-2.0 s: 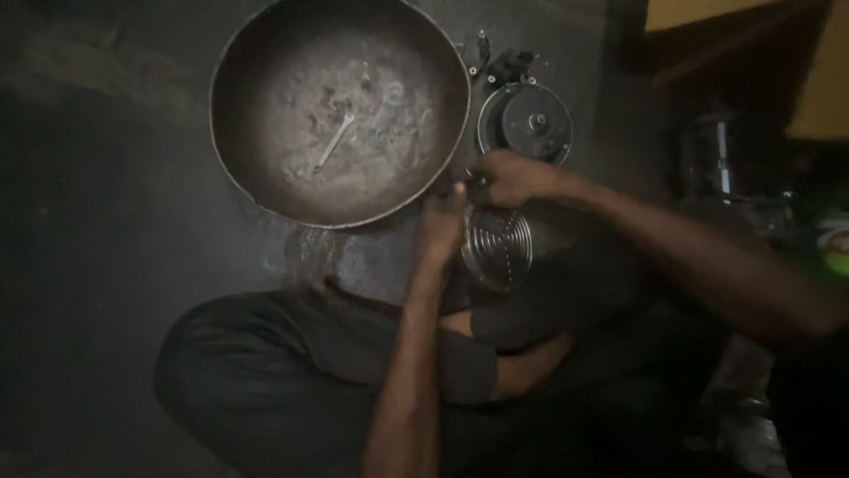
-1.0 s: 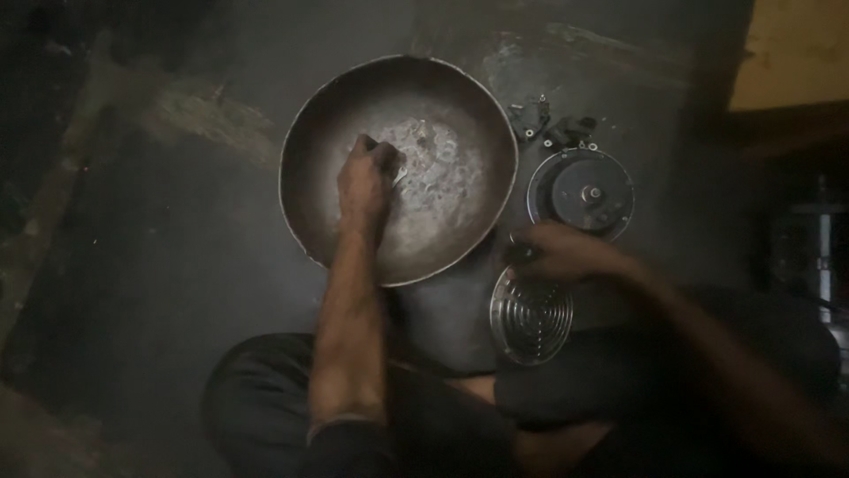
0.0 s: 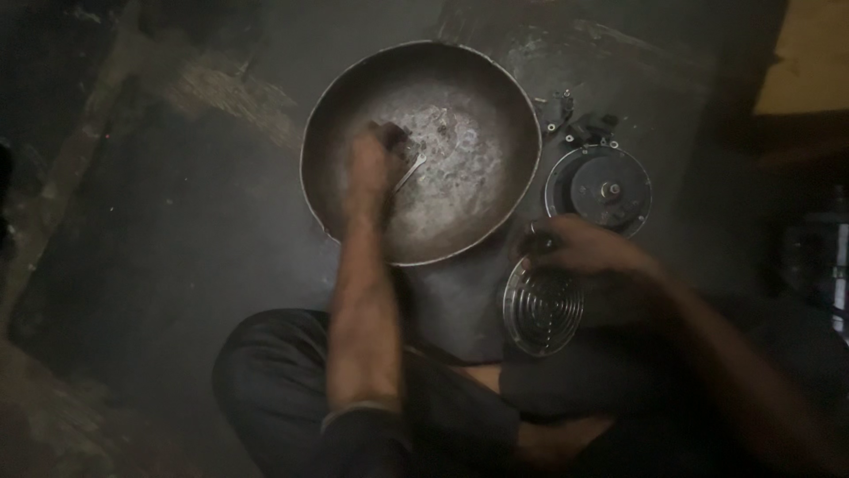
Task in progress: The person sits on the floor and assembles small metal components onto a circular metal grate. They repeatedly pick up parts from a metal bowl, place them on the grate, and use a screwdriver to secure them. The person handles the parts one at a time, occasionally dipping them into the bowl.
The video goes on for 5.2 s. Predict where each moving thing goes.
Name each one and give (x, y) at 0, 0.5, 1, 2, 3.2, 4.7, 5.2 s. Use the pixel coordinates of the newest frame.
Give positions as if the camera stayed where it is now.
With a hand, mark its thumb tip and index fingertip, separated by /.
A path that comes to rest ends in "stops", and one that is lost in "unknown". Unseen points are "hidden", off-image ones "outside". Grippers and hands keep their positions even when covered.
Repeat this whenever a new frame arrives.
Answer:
left hand: (403, 143)/(399, 128) (406, 145)/(406, 143) (402, 132)/(398, 129) (465, 271)/(471, 261) (473, 268)/(477, 260) (495, 262)/(492, 261) (501, 265)/(497, 260)

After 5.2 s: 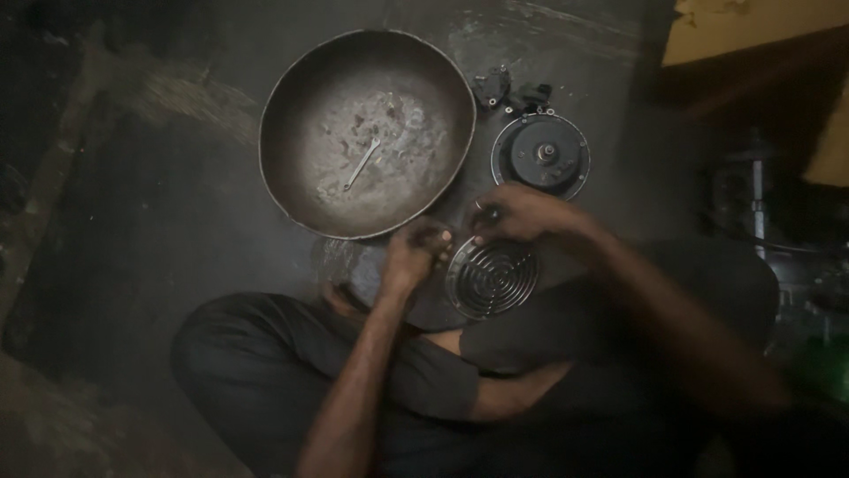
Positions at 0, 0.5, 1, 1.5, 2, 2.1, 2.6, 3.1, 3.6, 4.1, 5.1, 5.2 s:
screwdriver with green handle and yellow shaft: (487, 215) (489, 216) (500, 211) (501, 222) (504, 227) (506, 229) (510, 227) stops
left hand: (450, 235)/(448, 231) (446, 241)/(446, 230) (453, 249)/(472, 230) (464, 254)/(475, 239) (469, 258)/(475, 245) (468, 260)/(476, 247) (470, 255)/(478, 248) (473, 254)/(483, 242) (475, 259)/(483, 245) (470, 255)/(480, 239) (479, 256)/(489, 242) (478, 256)/(490, 243)
right hand: (478, 242)/(467, 228) (478, 243)/(466, 230) (487, 247)/(476, 218) (490, 257)/(493, 240) (497, 263)/(497, 247) (495, 265)/(497, 249) (498, 261)/(504, 250) (497, 259)/(499, 247) (500, 265)/(507, 249) (502, 258)/(502, 243) (499, 259)/(487, 230) (499, 256)/(482, 217)

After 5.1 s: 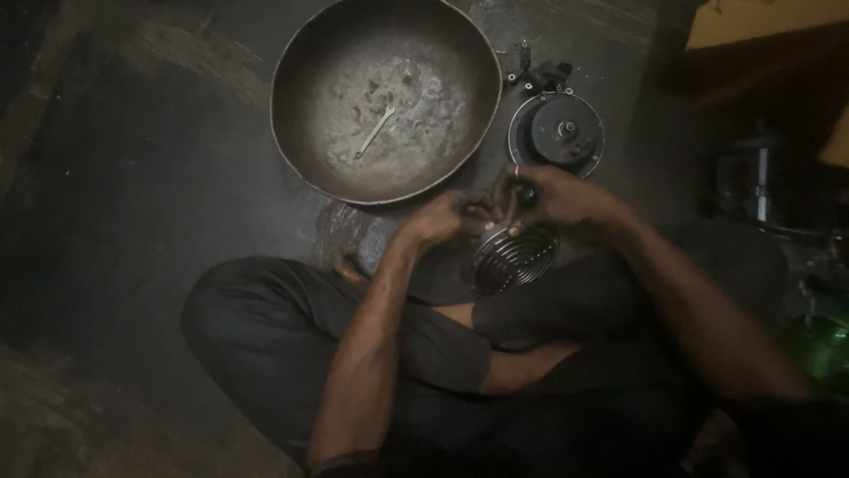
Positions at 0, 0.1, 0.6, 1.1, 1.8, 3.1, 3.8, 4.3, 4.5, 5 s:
round metal grate assembly: (515, 256) (515, 257) (514, 257) (512, 256) (502, 250) (503, 245) (507, 241) stops
screwdriver with green handle and yellow shaft: (527, 195) (527, 196) (526, 194) (527, 194) (517, 181) (523, 177) (573, 199) (587, 252) stops
left hand: (489, 230)/(500, 217) (489, 231)/(500, 218) (481, 231)/(494, 222) (483, 233)/(494, 222) (480, 206)/(486, 204) (483, 221)/(484, 206) (497, 221)/(486, 202) (502, 221)/(490, 202) stops
right hand: (513, 234)/(501, 204) (513, 231)/(498, 190) (509, 233)/(498, 196) (508, 232)/(502, 211) (500, 216)/(492, 197) (503, 209)/(503, 199) (590, 220)/(618, 193) (582, 280)/(614, 266) (583, 280)/(615, 263) (589, 277)/(620, 255)

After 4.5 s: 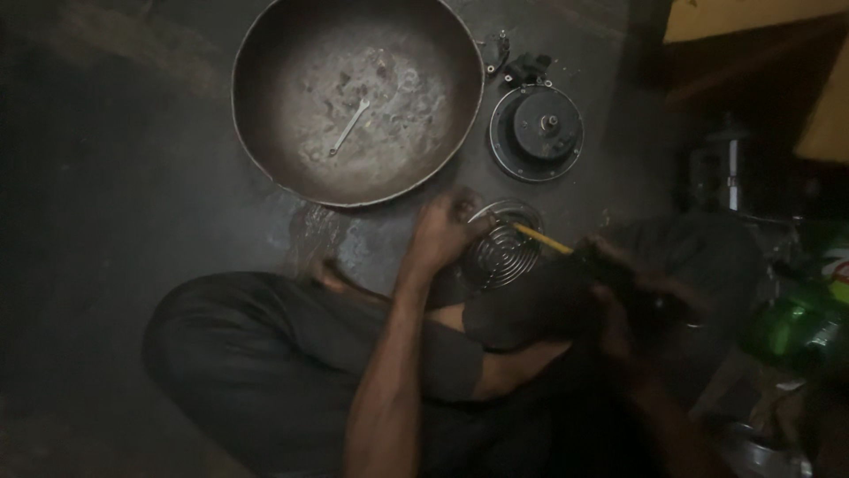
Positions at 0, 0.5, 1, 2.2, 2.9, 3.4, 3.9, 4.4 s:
round metal grate assembly: (503, 244) (501, 244) (502, 241) (510, 216) (514, 222) stops
screwdriver with green handle and yellow shaft: (581, 255) (578, 253) (571, 207) (576, 170) (584, 178) stops
left hand: (491, 222)/(475, 201) (493, 223)/(477, 200) (482, 207)/(466, 196) (460, 213)/(465, 207) (475, 225)/(473, 212) (469, 225)/(469, 209) (465, 227)/(462, 217) (466, 228)/(466, 218)
right hand: (579, 282)/(611, 264) (586, 279)/(619, 257) (592, 224)/(637, 180) (621, 145)/(635, 99) (629, 153)/(638, 116) (631, 152)/(638, 116) (631, 156)/(639, 124) (625, 157)/(634, 123)

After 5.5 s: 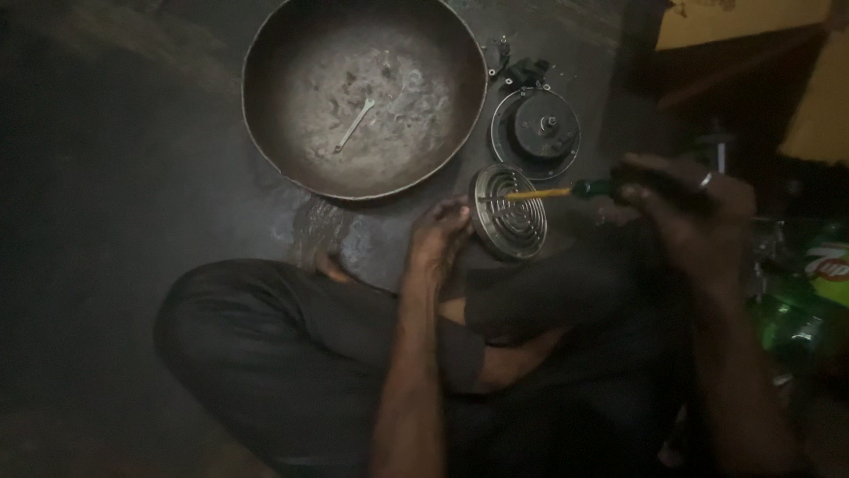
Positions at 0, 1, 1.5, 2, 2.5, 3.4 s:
screwdriver with green handle and yellow shaft: (578, 190) (581, 167) (581, 157) stops
right hand: (629, 189)/(634, 162) (632, 153)/(653, 96) (633, 135)/(673, 70) (645, 136)/(669, 83) (627, 154)/(666, 88) (632, 144)/(666, 81)

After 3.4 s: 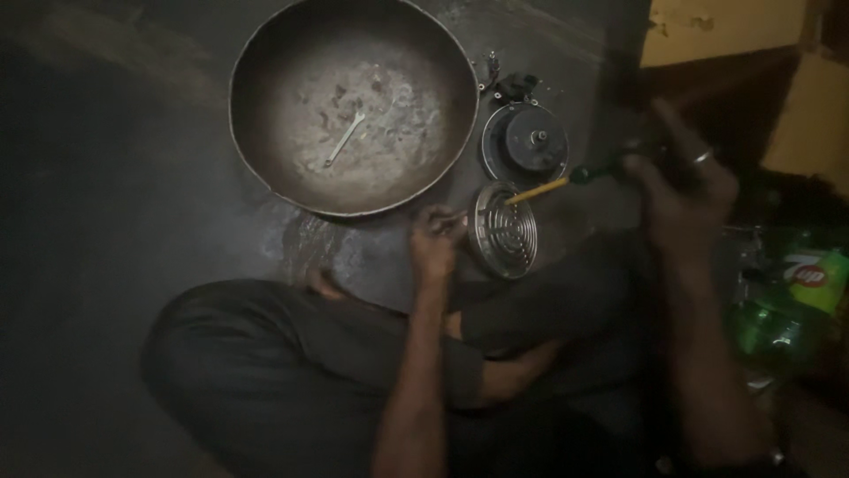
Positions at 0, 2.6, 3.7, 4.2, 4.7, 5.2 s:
round metal grate assembly: (503, 231) (486, 236) (501, 231) stops
screwdriver with green handle and yellow shaft: (577, 177) hidden (551, 175) (570, 179) stops
left hand: (466, 220)/(449, 207) (376, 228)/(412, 205) (491, 215)/(470, 196) (497, 220)/(476, 198) stops

